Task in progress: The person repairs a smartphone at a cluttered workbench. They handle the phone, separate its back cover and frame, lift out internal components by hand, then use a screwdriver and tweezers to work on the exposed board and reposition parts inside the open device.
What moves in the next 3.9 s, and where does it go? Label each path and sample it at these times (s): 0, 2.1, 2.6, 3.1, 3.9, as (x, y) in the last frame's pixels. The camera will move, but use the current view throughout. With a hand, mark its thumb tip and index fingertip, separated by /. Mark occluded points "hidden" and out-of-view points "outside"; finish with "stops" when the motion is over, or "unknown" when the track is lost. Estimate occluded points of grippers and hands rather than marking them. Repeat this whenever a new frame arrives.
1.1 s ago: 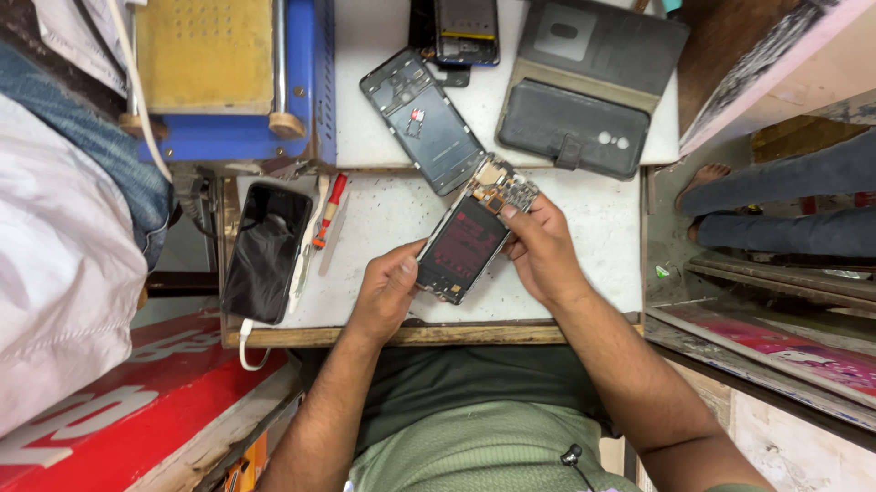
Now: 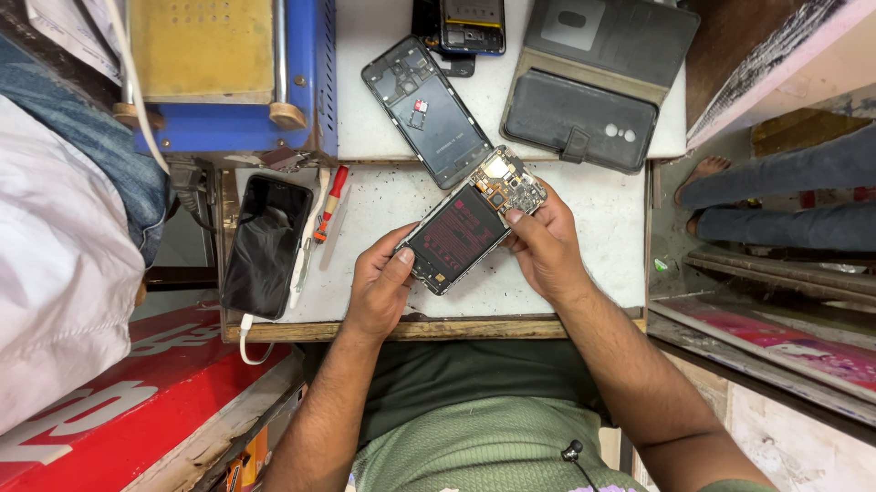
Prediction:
opened smartphone with exposed board and battery: (469, 221) (476, 251) (474, 262) (466, 269) (491, 253)
left hand: (407, 253)/(427, 225) (417, 242)/(423, 211) (432, 254)/(433, 226) (432, 257)/(437, 248) (454, 261)/(451, 245)

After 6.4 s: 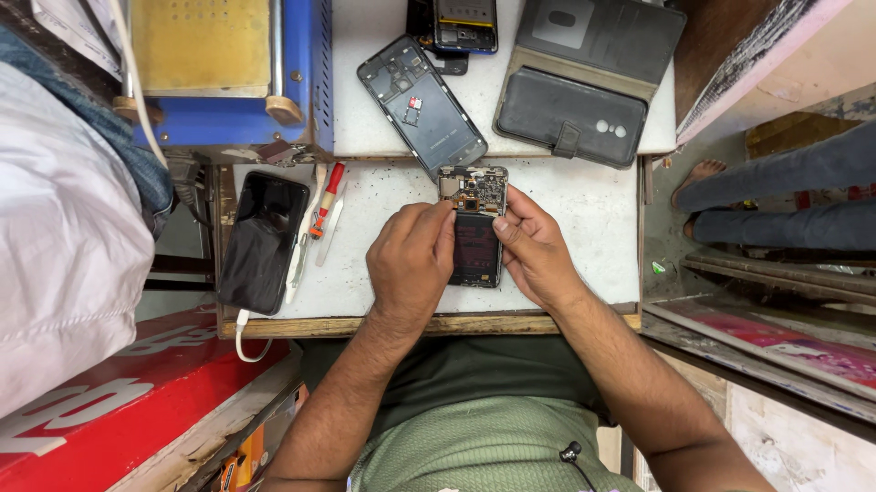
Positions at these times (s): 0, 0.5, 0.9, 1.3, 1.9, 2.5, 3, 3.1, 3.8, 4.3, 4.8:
opened smartphone with exposed board and battery: (474, 227) (485, 233) (484, 234) (492, 240) (491, 245) (489, 246) (486, 242) (487, 242) (452, 251) stops
left hand: (451, 216)/(446, 204) (467, 218)/(463, 206) (464, 219)/(458, 210) (472, 234)/(468, 224) (466, 242)/(459, 214) (471, 228)/(461, 202) (470, 222)/(462, 196) (471, 220)/(463, 196) (454, 222)/(454, 195) (433, 295)/(430, 240) (436, 290)/(432, 232)
right hand: (496, 220)/(482, 181) (510, 203)/(492, 191) (511, 205)/(491, 193) (492, 227)/(500, 190) (487, 236)/(501, 194) (494, 239)/(497, 196) (499, 241)/(497, 190) (499, 242)/(496, 189) (538, 194)/(494, 176) (551, 193)/(522, 175) (559, 273)/(516, 240)

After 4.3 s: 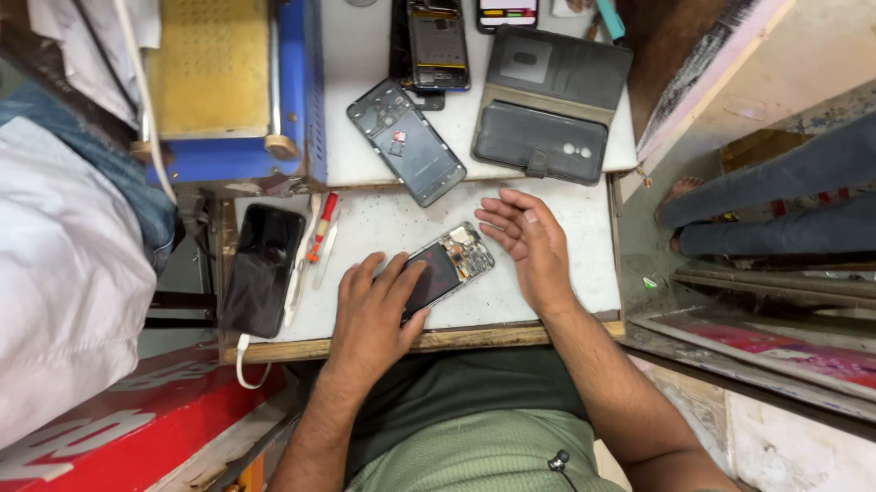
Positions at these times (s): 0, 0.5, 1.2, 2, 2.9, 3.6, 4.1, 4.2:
silver metal tweezers: (324, 257) (324, 257) (324, 257) (329, 242) (372, 289) (445, 295) (470, 286) (473, 281)
left hand: (426, 315)/(420, 262) (428, 310)/(421, 254) (440, 297)/(435, 247) (339, 256)/(326, 241) (379, 287)/(374, 283) (451, 295)/(442, 292) (470, 296)/(462, 290) (470, 294)/(462, 288)
right hand: (529, 213)/(503, 198) (541, 286)/(501, 258) (528, 271)/(522, 245) (517, 272)/(508, 251) (519, 266)/(511, 246) (530, 268)/(525, 239) (544, 271)/(540, 241) (545, 270)/(540, 241)

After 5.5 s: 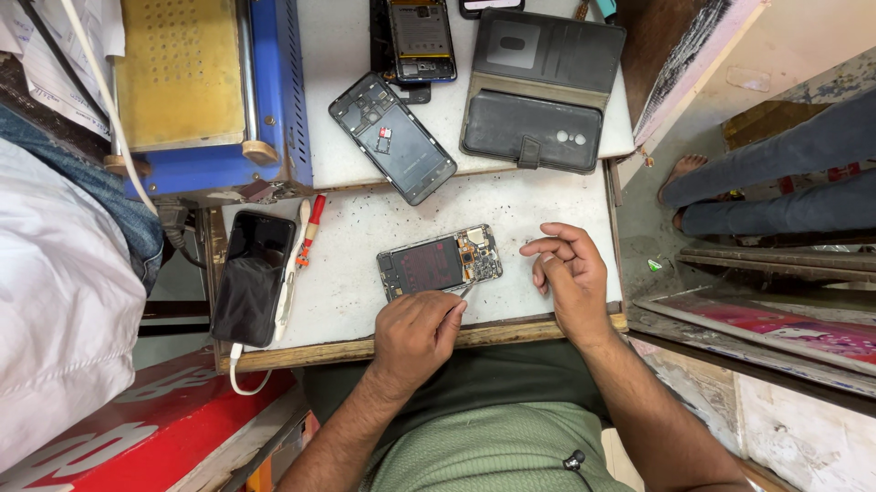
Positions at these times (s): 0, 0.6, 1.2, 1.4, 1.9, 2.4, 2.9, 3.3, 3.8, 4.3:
silver metal tweezers: (463, 292) (465, 288) (460, 261) (462, 262) (463, 265) (462, 266) (463, 284) (468, 285) (468, 292) (459, 299)
left hand: (461, 304)/(454, 303) (462, 294)/(455, 292) (456, 276)/(451, 273) (461, 266)/(454, 262) (462, 267)/(455, 264) (459, 267)/(454, 264) (460, 289)/(454, 285) (466, 287)/(461, 285) (465, 298)/(460, 299) (454, 304)/(449, 305)
right hand: (549, 256)/(545, 229) (550, 261)/(546, 231) (544, 261)/(539, 230) (551, 253)/(552, 223) (556, 248)/(565, 214) (556, 249)/(569, 210) stops

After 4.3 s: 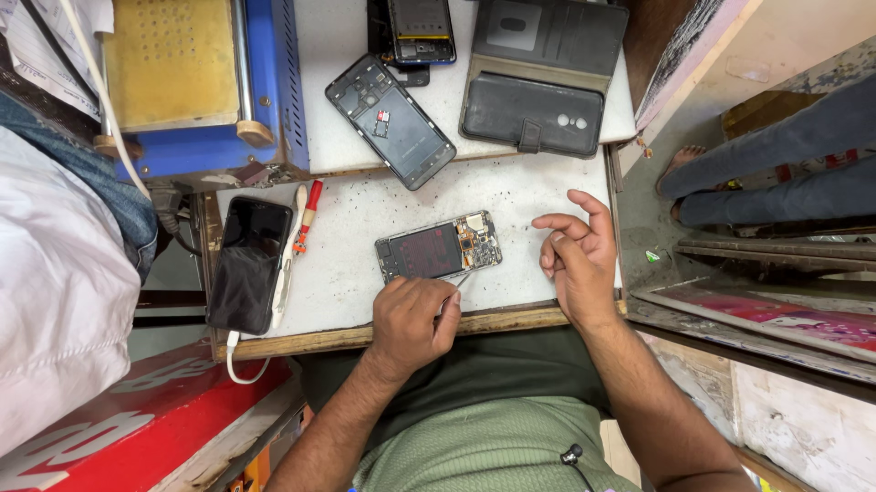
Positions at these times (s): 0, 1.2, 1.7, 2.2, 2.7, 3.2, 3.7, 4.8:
opened smartphone with exposed board and battery: (438, 250) (438, 250) (438, 250) (442, 252) (449, 245) (478, 247) (478, 252) (476, 257)
silver metal tweezers: (458, 286) (465, 271) (410, 246) (339, 218) stops
red-handled screwdriver: (308, 217) (308, 217) (308, 217) (308, 217) (308, 217) (308, 217) (308, 210) (394, 231)
left hand: (453, 292)/(448, 292) (460, 279)/(457, 276) (402, 262)/(402, 255) (428, 289)/(418, 246) (468, 295)/(432, 250) (456, 312)/(455, 288) (326, 250)/(310, 231) (406, 231)/(384, 202)
right hand: (557, 236)/(571, 195) (555, 239)/(568, 198) (534, 253)/(527, 217) (534, 255)/(523, 220) (518, 265)/(509, 236) (482, 291)/(492, 232) (490, 287)/(467, 250) (469, 276)/(466, 239)

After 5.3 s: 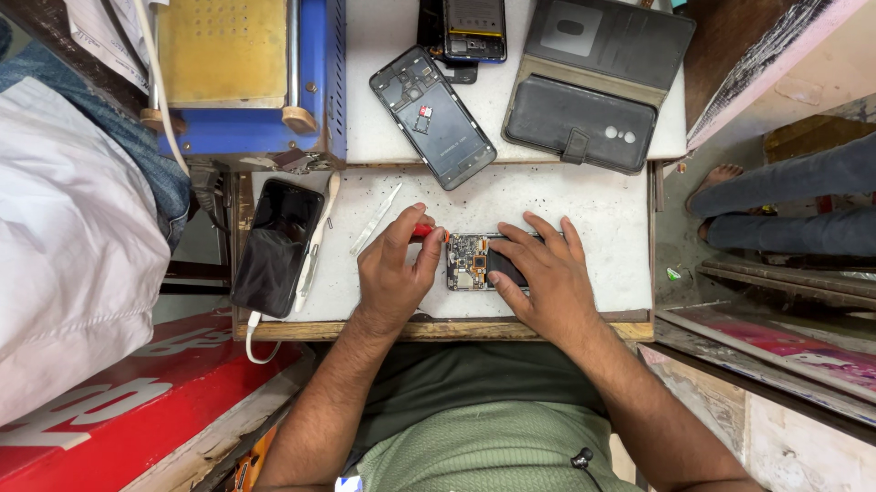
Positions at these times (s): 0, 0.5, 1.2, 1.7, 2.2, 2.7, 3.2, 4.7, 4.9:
red-handled screwdriver: (428, 232) (435, 234) (447, 236) (456, 238) (451, 232) (446, 222) (438, 217) (458, 229) hidden
left hand: (441, 230)/(421, 205) (446, 237)/(436, 212) (458, 253)/(470, 231) (452, 239)/(458, 205) (456, 233)/(456, 198) (456, 231)/(452, 194) (453, 230)/(445, 192) (475, 231)/(455, 199) (478, 245)/(492, 220)
right hand: (495, 278)/(496, 245) (494, 278)/(496, 246) (502, 279)/(498, 257) outside outside (485, 237)/(478, 218) (492, 226)/(479, 212) (513, 210)/(504, 208) (519, 207)/(511, 204)

